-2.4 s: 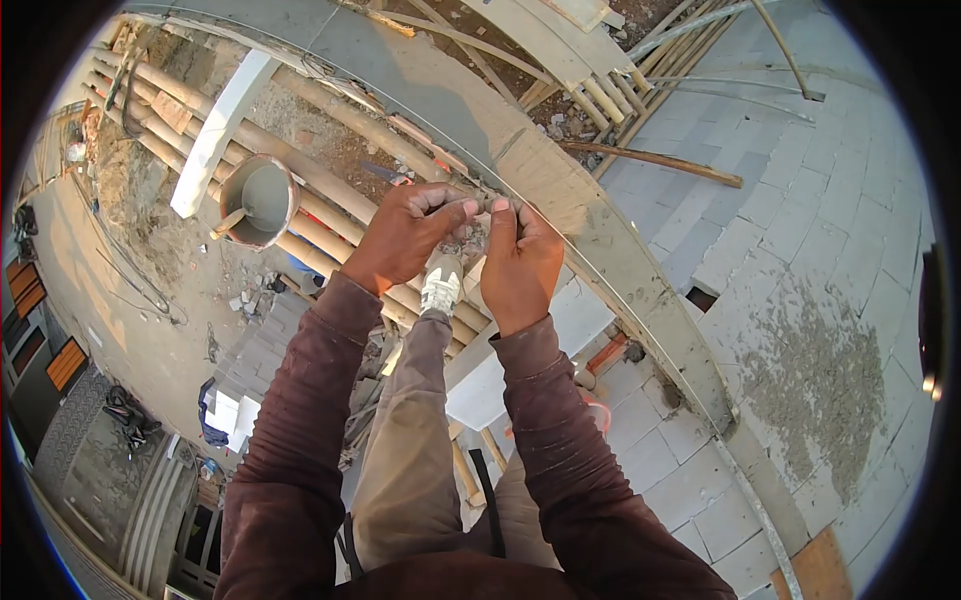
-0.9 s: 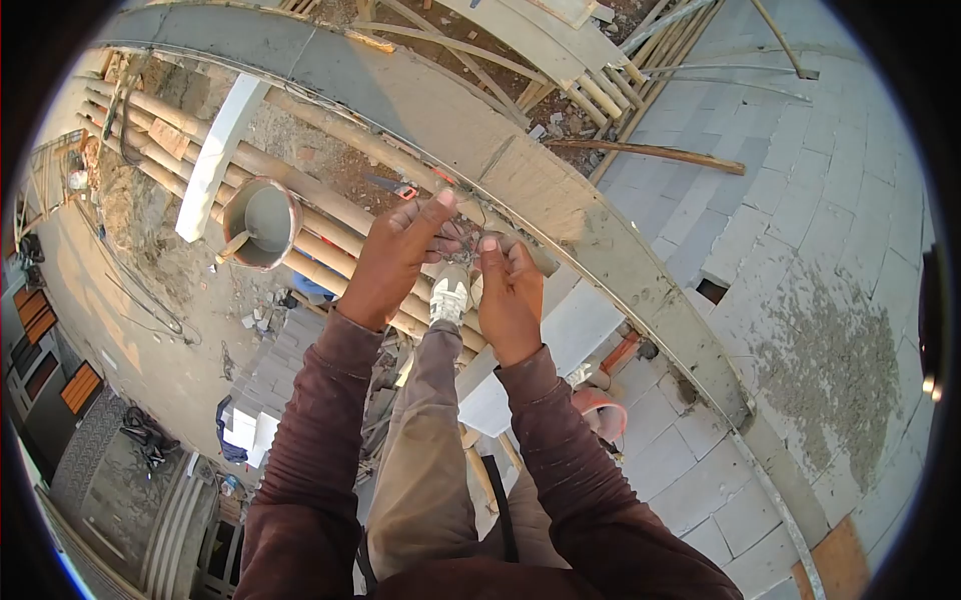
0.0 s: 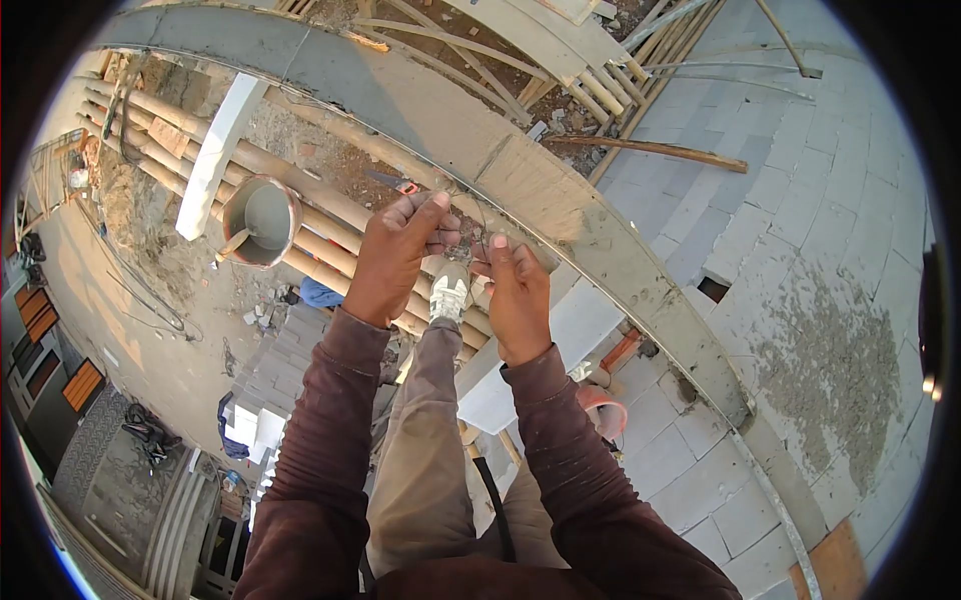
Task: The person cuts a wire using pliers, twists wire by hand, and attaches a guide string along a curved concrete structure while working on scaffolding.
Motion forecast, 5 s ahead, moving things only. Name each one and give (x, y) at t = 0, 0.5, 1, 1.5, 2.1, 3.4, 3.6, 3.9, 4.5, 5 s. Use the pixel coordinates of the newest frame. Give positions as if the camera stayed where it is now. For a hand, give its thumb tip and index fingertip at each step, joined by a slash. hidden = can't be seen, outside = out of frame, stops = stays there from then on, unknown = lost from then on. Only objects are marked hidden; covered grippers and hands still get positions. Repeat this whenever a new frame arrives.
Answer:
thin metal tie wire: (470, 229) (459, 229) (461, 213) (468, 224) (454, 229) (440, 253) (451, 267) (491, 165) stops
left hand: (431, 197)/(446, 203) (447, 243)/(465, 230) (461, 229)/(472, 224) (443, 208)/(452, 207) (434, 243)/(449, 223) (430, 247)/(462, 236) (401, 221)/(437, 224) (414, 191)/(453, 217) (452, 279)/(448, 288) (455, 244)/(455, 253)
right hand: (502, 237)/(487, 246) (447, 247)/(464, 249) (461, 220)/(464, 234) (490, 237)/(470, 249) (466, 244)/(470, 241) (429, 286)/(440, 285) (442, 284)/(454, 275) (448, 314)/(456, 291) (547, 315)/(577, 276) (498, 309)/(560, 244)

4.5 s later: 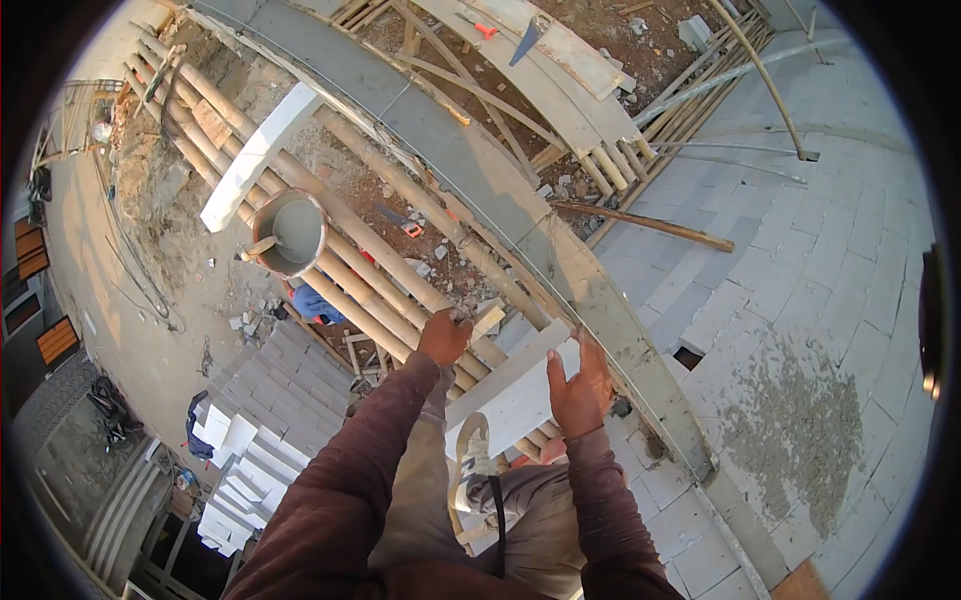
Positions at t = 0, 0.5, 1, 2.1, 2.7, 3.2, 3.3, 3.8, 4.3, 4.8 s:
thin metal tie wire: (389, 108) (389, 108) (389, 108) (389, 108) (389, 108) (378, 138) (381, 141) (379, 136) (376, 138) (370, 140)
left hand: (473, 320)/(467, 327) (485, 292)/(482, 300) (489, 266)/(490, 277) (415, 267)/(414, 274) (351, 194)/(362, 205) (362, 135)/(374, 138) (364, 138)/(374, 138) (358, 135)/(370, 138) (362, 135)/(373, 137) (356, 127)/(361, 140)
right hand: (555, 356)/(580, 329) (521, 346)/(575, 304) (493, 344)/(534, 305) (588, 254)/(607, 247) (581, 143)/(593, 146) (358, 156)/(366, 139) (369, 143)/(380, 125) (371, 133)/(386, 121) (367, 137)/(378, 137) (365, 147)/(373, 141)

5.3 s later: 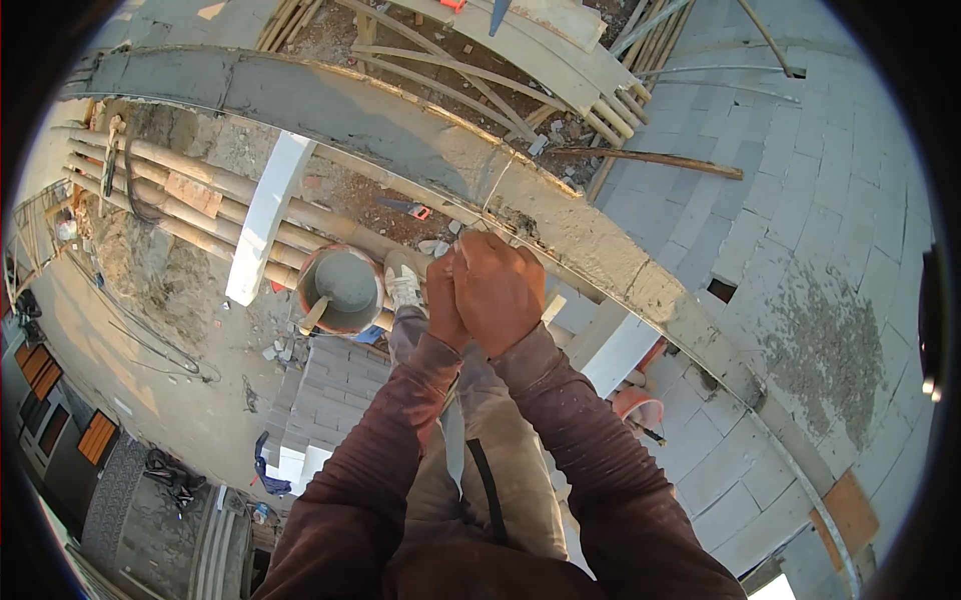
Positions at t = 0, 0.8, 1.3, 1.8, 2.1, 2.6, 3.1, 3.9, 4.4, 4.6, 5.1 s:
thin metal tie wire: (468, 232) (461, 247) (475, 244) (465, 256) (480, 258) (485, 251) (496, 241) (462, 210) (475, 214) (506, 218) (506, 218)
small mortar chunk: hidden hidden hidden hidden hidden hidden hidden hidden hidden (514, 179) (566, 79)
left hand: (472, 257)/(485, 256) (465, 249)/(477, 251) (464, 245)/(469, 245) (455, 251)/(464, 243) (472, 245)/(474, 243) (465, 241)/(476, 239) (490, 258)/(495, 240) (434, 208)/(442, 221) (470, 212)/(474, 223) (426, 219)/(424, 229) (423, 233)/(429, 236)
right hand: (465, 253)/(473, 253) (463, 252)/(480, 251) (488, 253)/(487, 269) (481, 263)/(496, 263) (494, 254)/(483, 266) (497, 265)/(504, 264) (447, 265)/(452, 266) (507, 198)/(504, 187) (498, 201)/(499, 185) (515, 183)/(519, 166) (555, 88)/(564, 73)

